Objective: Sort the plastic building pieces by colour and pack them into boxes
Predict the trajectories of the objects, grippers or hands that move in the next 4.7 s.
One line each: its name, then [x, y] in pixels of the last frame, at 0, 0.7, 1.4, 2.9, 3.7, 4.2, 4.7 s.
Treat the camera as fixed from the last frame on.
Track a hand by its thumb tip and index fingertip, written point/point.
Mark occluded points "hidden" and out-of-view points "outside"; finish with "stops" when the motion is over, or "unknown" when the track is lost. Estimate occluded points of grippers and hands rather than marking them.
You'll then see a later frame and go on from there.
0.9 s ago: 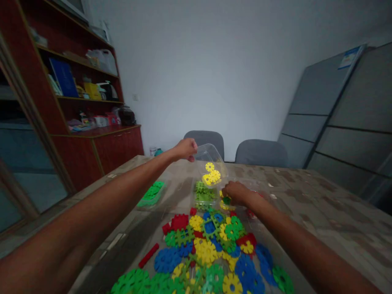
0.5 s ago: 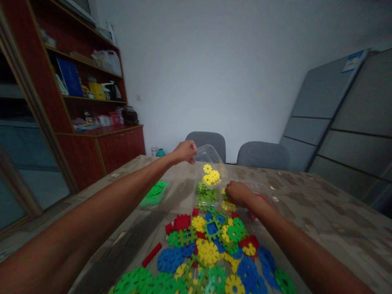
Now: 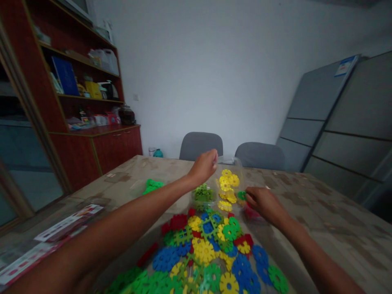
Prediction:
clear plastic box: [228, 173] [180, 162] [175, 195] stops
bunch of yellow gear pieces: [228, 181] [227, 201] stops
green gear piece: [241, 196] [239, 198] [199, 205] hidden hidden hidden hidden
bunch of blue gear pieces: hidden hidden hidden outside outside [204, 291] [197, 261]
left hand: [210, 165]/[217, 163] [175, 143]/[178, 143] [175, 163]/[175, 159] outside outside/[208, 289] outside/[211, 279] [198, 275]/[195, 258]
right hand: [248, 196]/[249, 203] [244, 197]/[246, 206] [202, 199]/[204, 208] [243, 288]/[232, 270] [258, 288]/[255, 274] outside/[217, 283] [216, 270]/[212, 263]

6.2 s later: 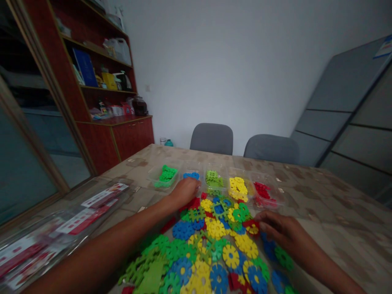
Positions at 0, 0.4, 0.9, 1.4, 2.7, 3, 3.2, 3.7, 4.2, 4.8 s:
lime green square plate: [153, 275] [153, 275] [153, 275] hidden [168, 252] [169, 240] [154, 236] [155, 251] [159, 254] [165, 258]
left hand: [202, 192]/[201, 188] [200, 190]/[196, 190] [178, 205]/[184, 199] outside/[194, 261] [155, 272]/[177, 246] [157, 256]/[183, 225] [138, 250]/[169, 220] [145, 266]/[170, 239] outside/[174, 270] [160, 286]/[180, 242]
right hand: [258, 224]/[254, 230] [256, 229]/[252, 234] [258, 238]/[256, 243] [270, 293]/[250, 257] outside outside/[244, 293] [251, 289]/[235, 276] [222, 288]/[209, 267] [220, 285]/[212, 276] [218, 276]/[210, 261]

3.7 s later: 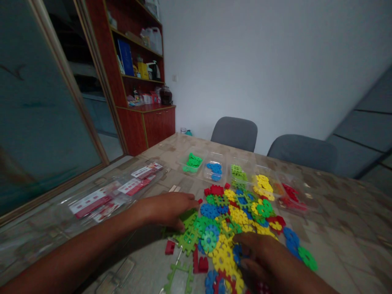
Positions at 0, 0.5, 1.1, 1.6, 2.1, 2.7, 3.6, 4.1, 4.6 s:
lime green square plate: [189, 220] [193, 224] [198, 228] [195, 222] [206, 224] hidden hidden hidden hidden
lime green lattice piece: hidden hidden hidden [201, 231] [208, 227] [206, 223] [199, 221] [199, 231] [199, 223]
left hand: [182, 229]/[200, 214] [184, 258]/[204, 239] [195, 246]/[211, 219] [191, 246]/[213, 217] [205, 241]/[223, 212] [202, 233]/[217, 216] [187, 233]/[215, 210] [190, 243]/[212, 222] [191, 234]/[215, 213]
right hand: [246, 263]/[233, 244] [243, 261]/[235, 252] [241, 254]/[232, 241] [241, 253]/[232, 239] [241, 251]/[232, 239] [242, 226]/[233, 219] [223, 208]/[221, 199] [226, 202]/[222, 199] [220, 209]/[216, 185]

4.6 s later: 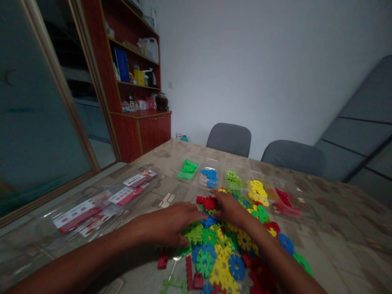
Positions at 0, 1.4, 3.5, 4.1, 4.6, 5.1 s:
lime green lattice piece: [194, 233] [206, 201] hidden hidden hidden hidden
red square plate: [209, 203] [210, 234] stops
left hand: [185, 245]/[210, 222] [201, 211]/[217, 188] [179, 230]/[190, 218] [187, 233]/[198, 222] outside [190, 288]/[204, 286]
right hand: [215, 216]/[211, 191] [230, 257]/[220, 225] outside/[234, 275] outside/[238, 282] [257, 273]/[246, 270] outside/[218, 293]

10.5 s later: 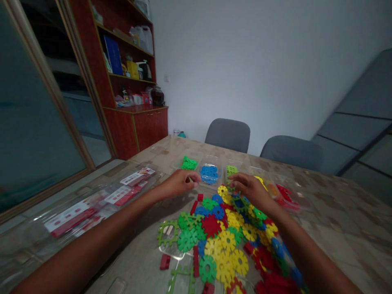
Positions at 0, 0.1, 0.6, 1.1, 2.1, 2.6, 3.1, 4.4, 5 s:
red square plate: [211, 225] [211, 225] [212, 228] [229, 264] outside outside [239, 293] [290, 194] [290, 194]
left hand: [197, 184]/[201, 185] [202, 199]/[206, 199] [211, 245]/[219, 225] [224, 292]/[253, 266] outside/[266, 292] [196, 234]/[209, 219] [191, 251]/[209, 234] [162, 246]/[185, 213] [193, 242]/[211, 230]
right hand: [232, 182]/[227, 182] [243, 202]/[239, 201] outside/[277, 276] [294, 277]/[284, 276] outside/[261, 254] outside/[221, 293] outside/[234, 266] unknown

